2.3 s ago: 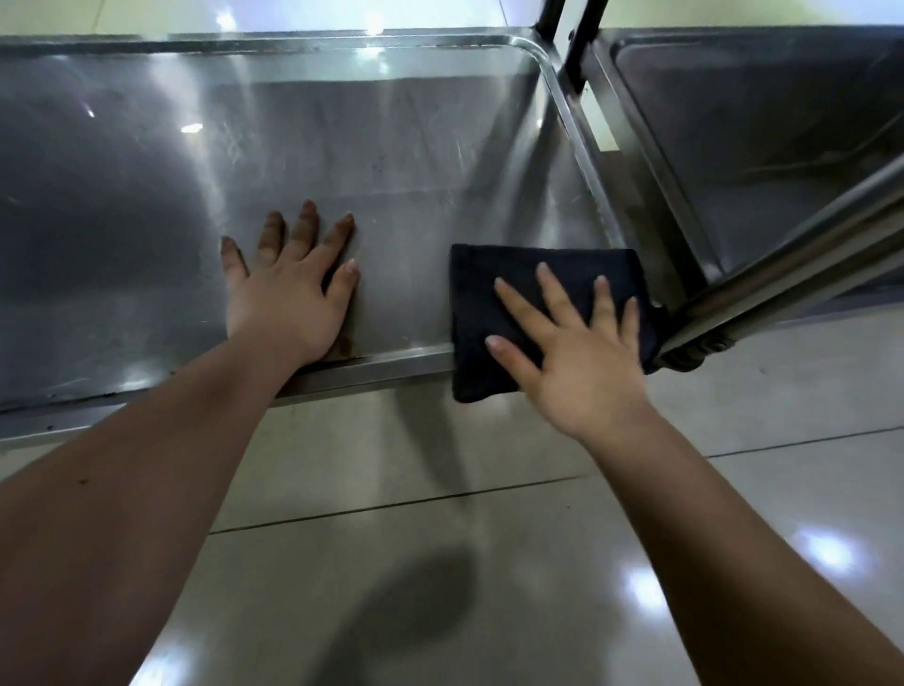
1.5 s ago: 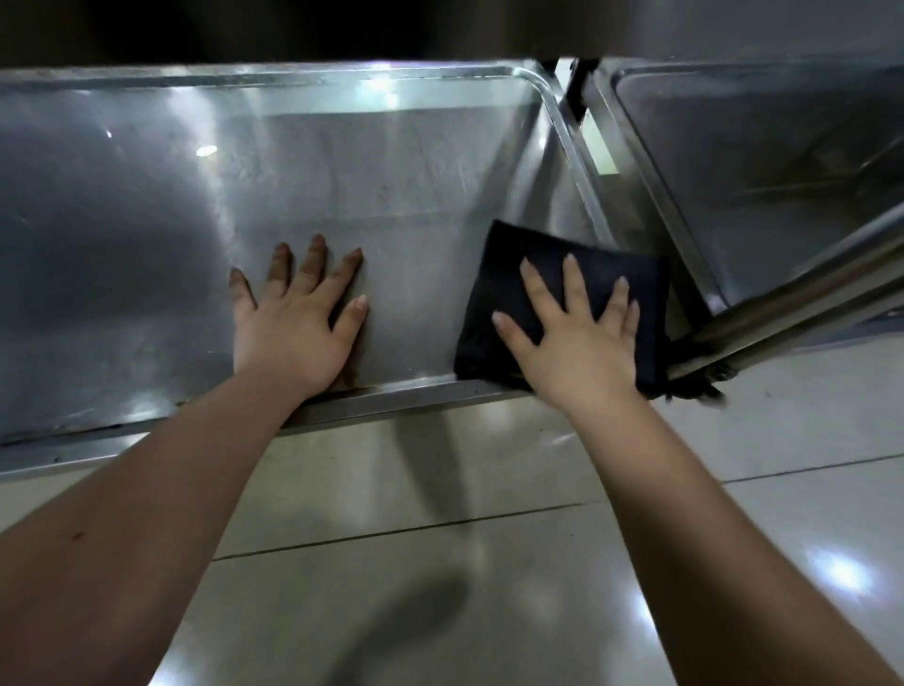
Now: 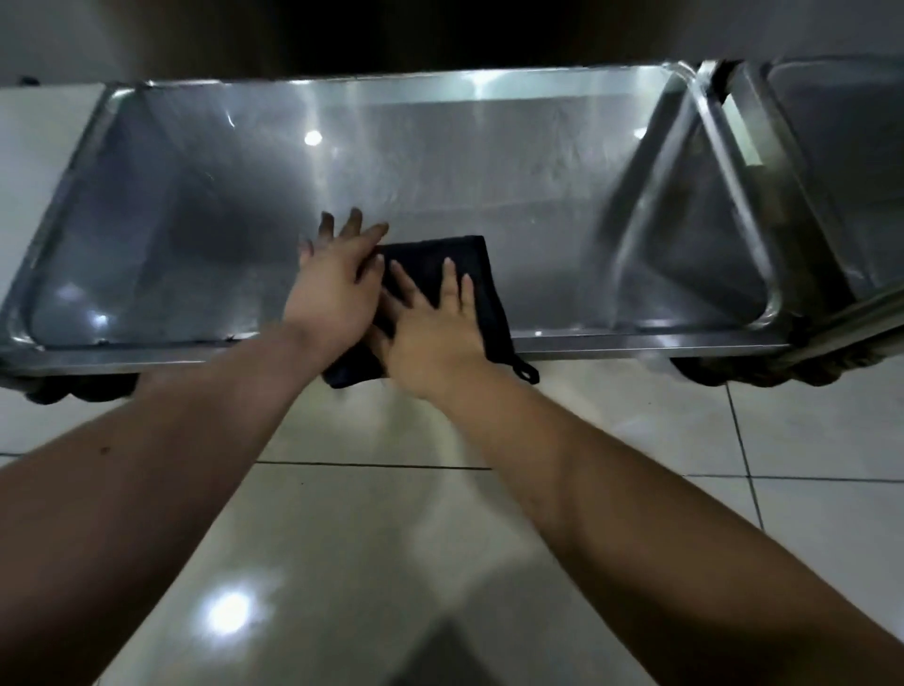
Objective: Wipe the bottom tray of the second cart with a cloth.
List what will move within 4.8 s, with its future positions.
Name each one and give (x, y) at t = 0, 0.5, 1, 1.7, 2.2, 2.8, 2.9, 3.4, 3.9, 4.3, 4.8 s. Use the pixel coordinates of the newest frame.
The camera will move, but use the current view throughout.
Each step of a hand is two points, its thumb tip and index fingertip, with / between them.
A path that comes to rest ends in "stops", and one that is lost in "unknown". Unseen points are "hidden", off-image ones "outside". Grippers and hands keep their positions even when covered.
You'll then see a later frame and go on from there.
dark cloth with yellow underside: (421, 308) (406, 252) (397, 307) (211, 311) (161, 312) (122, 297) (114, 267) (69, 313) (59, 325) (286, 313) (501, 305)
left hand: (379, 256)/(388, 219) (478, 234)/(457, 192) (473, 315)/(455, 254) (297, 317)/(274, 253) (249, 313)/(223, 252) (197, 290)/(172, 231) (187, 268)/(167, 213) (151, 318)/(128, 257) (145, 328)/(124, 267) (367, 330)/(346, 260) (593, 322)/(564, 250)
right hand: (385, 313)/(393, 262) (516, 293)/(519, 247) (503, 285)/(503, 246) (349, 289)/(358, 243) (352, 293)/(361, 249) (258, 288)/(261, 244) (257, 288)/(260, 245) (260, 290)/(260, 246) (333, 307)/(339, 255) (398, 254)/(397, 226) (632, 289)/(632, 250)

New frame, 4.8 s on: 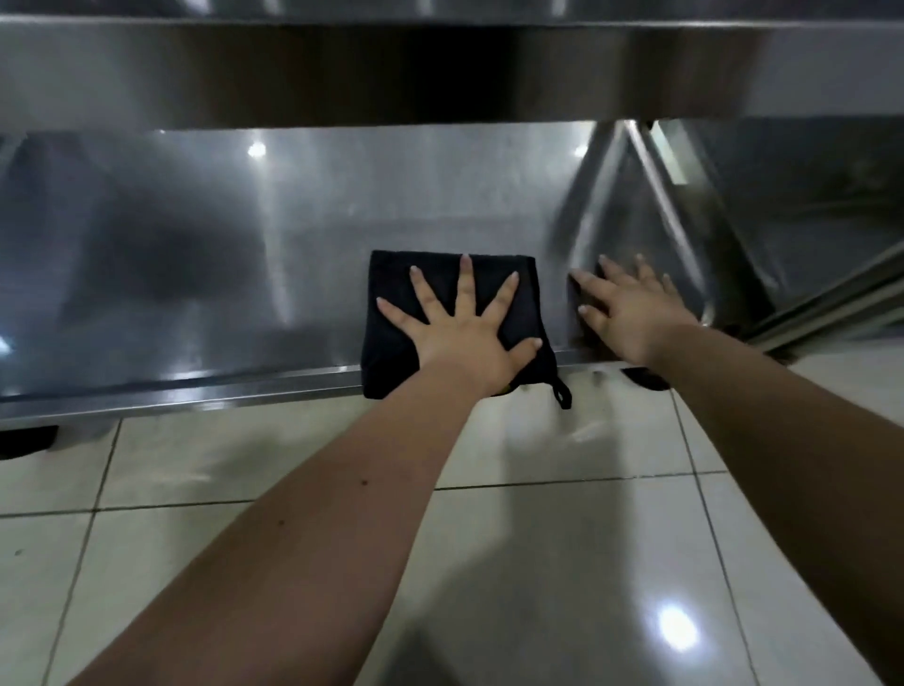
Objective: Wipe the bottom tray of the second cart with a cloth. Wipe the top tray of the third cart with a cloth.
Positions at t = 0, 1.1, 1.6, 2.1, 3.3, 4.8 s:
dark cloth with yellow underside: (456, 325) (661, 310) (529, 354) (621, 366) hidden hidden
left hand: (546, 338)/(514, 269) (491, 316)/(486, 271) (500, 306)/(493, 276) (558, 361)/(548, 349) unknown
right hand: (580, 305)/(577, 267) (595, 300)/(614, 252) (546, 315)/(548, 273) (682, 391)/(661, 360) unknown

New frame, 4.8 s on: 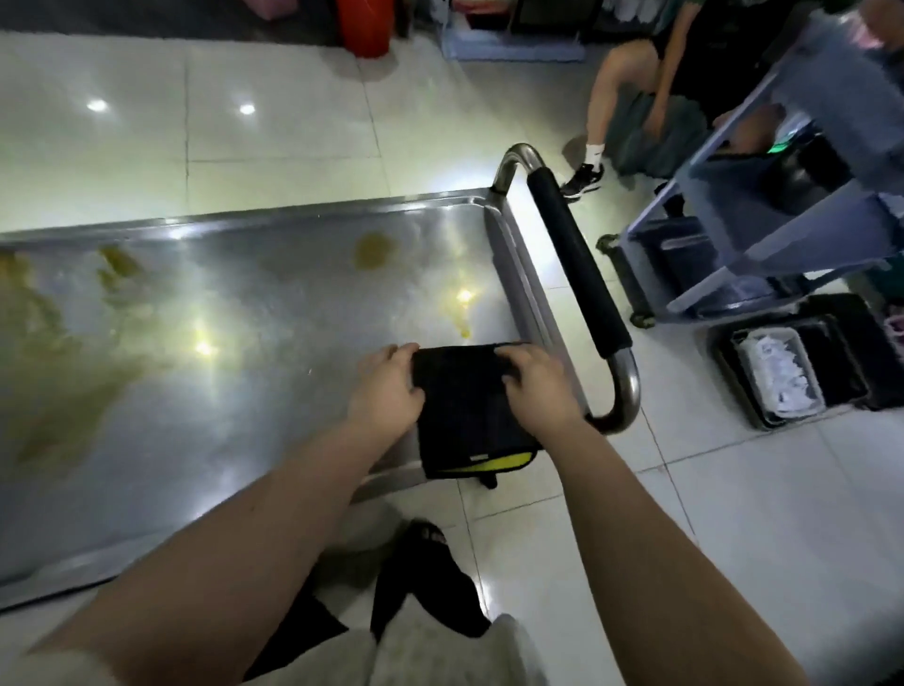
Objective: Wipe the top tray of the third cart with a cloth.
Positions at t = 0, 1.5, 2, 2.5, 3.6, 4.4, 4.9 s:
dark cloth with yellow underside: (473, 409) (471, 331) (444, 235) (495, 345) (475, 311) (438, 408) (376, 250)
left hand: (411, 391)/(410, 350) (345, 302)/(325, 269) (346, 298)/(329, 264) (345, 303)/(328, 270) (345, 311)/(329, 275) (269, 310)/(252, 275) (270, 304)/(252, 267)
right hand: (505, 380)/(493, 353) (433, 329)/(445, 291) (405, 233)/(414, 200) (458, 351)/(463, 312) (435, 322)/(439, 286) (397, 421)/(404, 379) (336, 246)/(345, 210)

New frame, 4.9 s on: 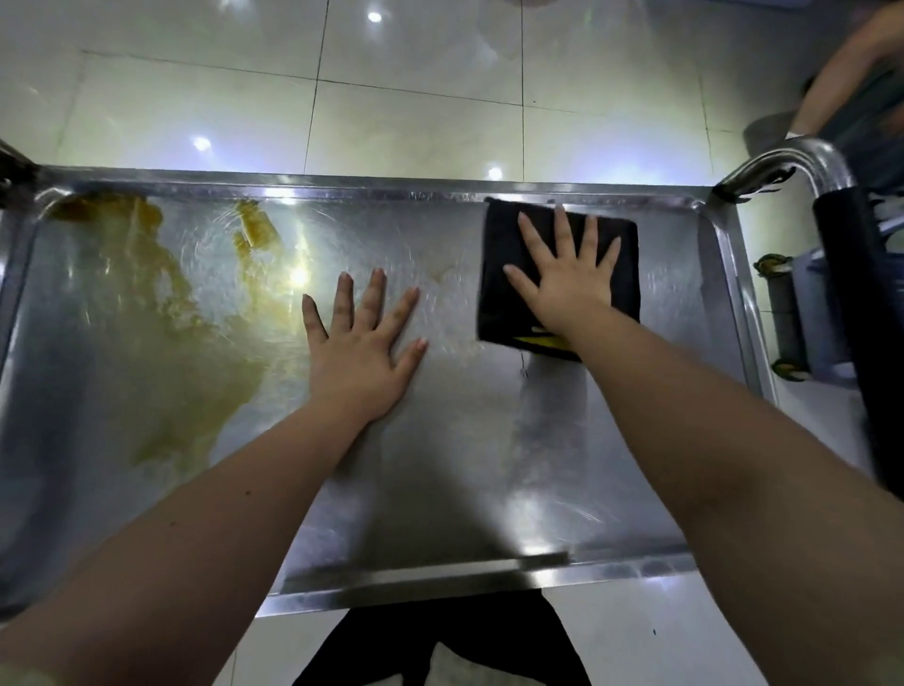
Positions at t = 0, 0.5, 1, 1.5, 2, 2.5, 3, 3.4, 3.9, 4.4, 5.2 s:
dark cloth with yellow underside: (559, 280) (553, 469) (528, 339) (522, 406) (511, 327) (510, 414) (475, 528) (447, 460) (393, 294) (395, 416) (380, 509)
left hand: (421, 335)/(407, 281) (417, 338)/(405, 284) (407, 341)/(397, 289) (405, 338)/(384, 283) (405, 338)/(382, 282) (406, 337)/(385, 281) (312, 349)/(311, 298) (268, 355)/(253, 301) stops
right hand: (510, 266)/(529, 217) (496, 478)/(511, 416) (472, 318)/(491, 267) (465, 416)/(479, 356) (457, 306)/(478, 253) (449, 424)/(465, 363) (416, 535)/(433, 466) (386, 456)/(395, 389) (336, 303)/(349, 245) (333, 408)/(347, 346) (313, 515)/(328, 442)

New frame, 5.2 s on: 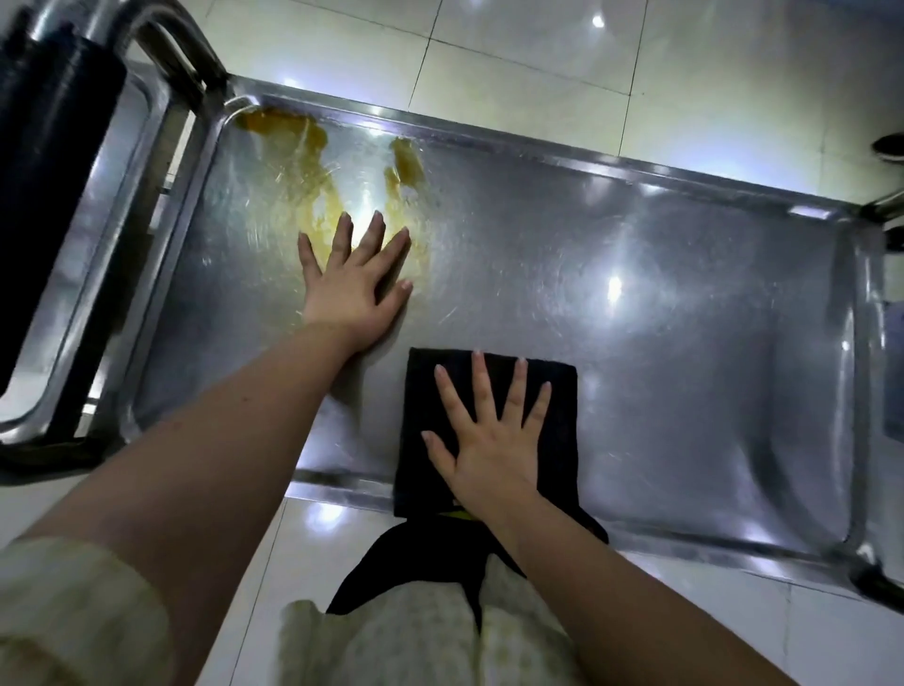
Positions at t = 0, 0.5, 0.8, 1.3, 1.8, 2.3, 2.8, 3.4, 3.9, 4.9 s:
dark cloth with yellow underside: (489, 437) (491, 441) (492, 438) (370, 402) (397, 227) (373, 304) (340, 433) (253, 342) (283, 174) (257, 188)
left hand: (405, 277)/(404, 226) (536, 451)/(524, 393) (554, 462)/(530, 396) (427, 420)/(411, 351) (457, 238)/(445, 176) (432, 336)/(419, 270) (406, 450)/(386, 380) (318, 353)/(292, 285) (339, 190)/(317, 125) (314, 194)/(290, 128)
right hand: (428, 429)/(449, 369) (558, 395)/(573, 345) (573, 406)/(580, 357) (500, 297)/(518, 258) (497, 287)/(523, 244) (497, 284)/(522, 243) (460, 278)/(470, 235) (387, 272)/(408, 220) stops

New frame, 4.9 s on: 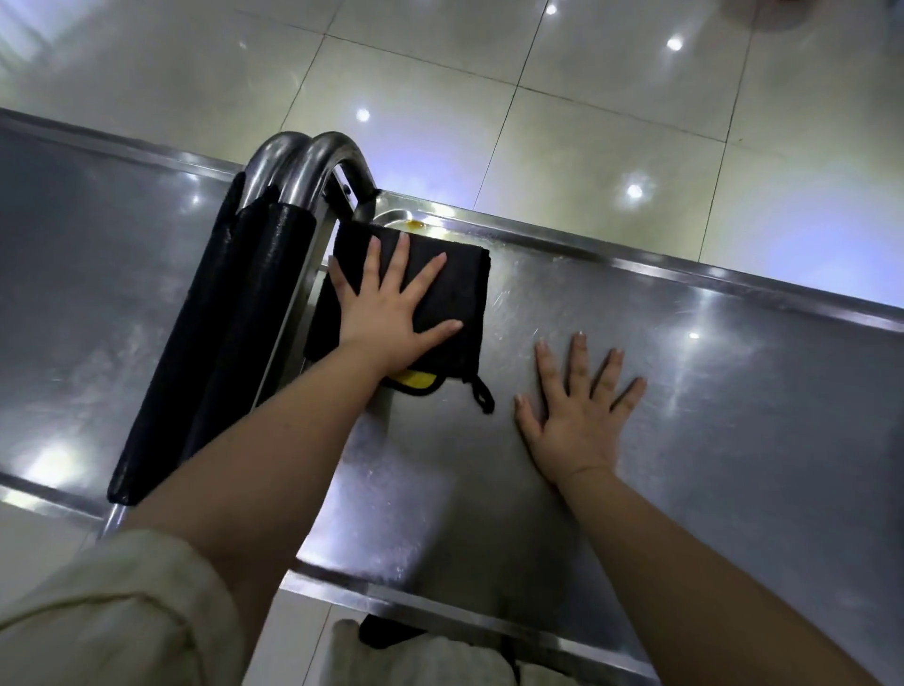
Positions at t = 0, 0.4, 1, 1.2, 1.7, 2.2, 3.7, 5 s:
dark cloth with yellow underside: (403, 307) (426, 281) (422, 306) (409, 416) (407, 520) (481, 384) (553, 445) (378, 445)
left hand: (457, 316)/(437, 248) (492, 301)/(477, 233) (478, 332)/(457, 265) (470, 447)/(443, 373) (489, 523)/(448, 451) (567, 395)/(542, 327) (622, 494)/(611, 415) (458, 466)/(437, 388)
right hand: (523, 394)/(550, 340) (524, 394)/(552, 339) (523, 393)/(553, 339) (524, 394)/(552, 341) (608, 417)/(631, 366) (671, 440)/(703, 393) (674, 427)/(708, 382) (567, 463)/(575, 406)

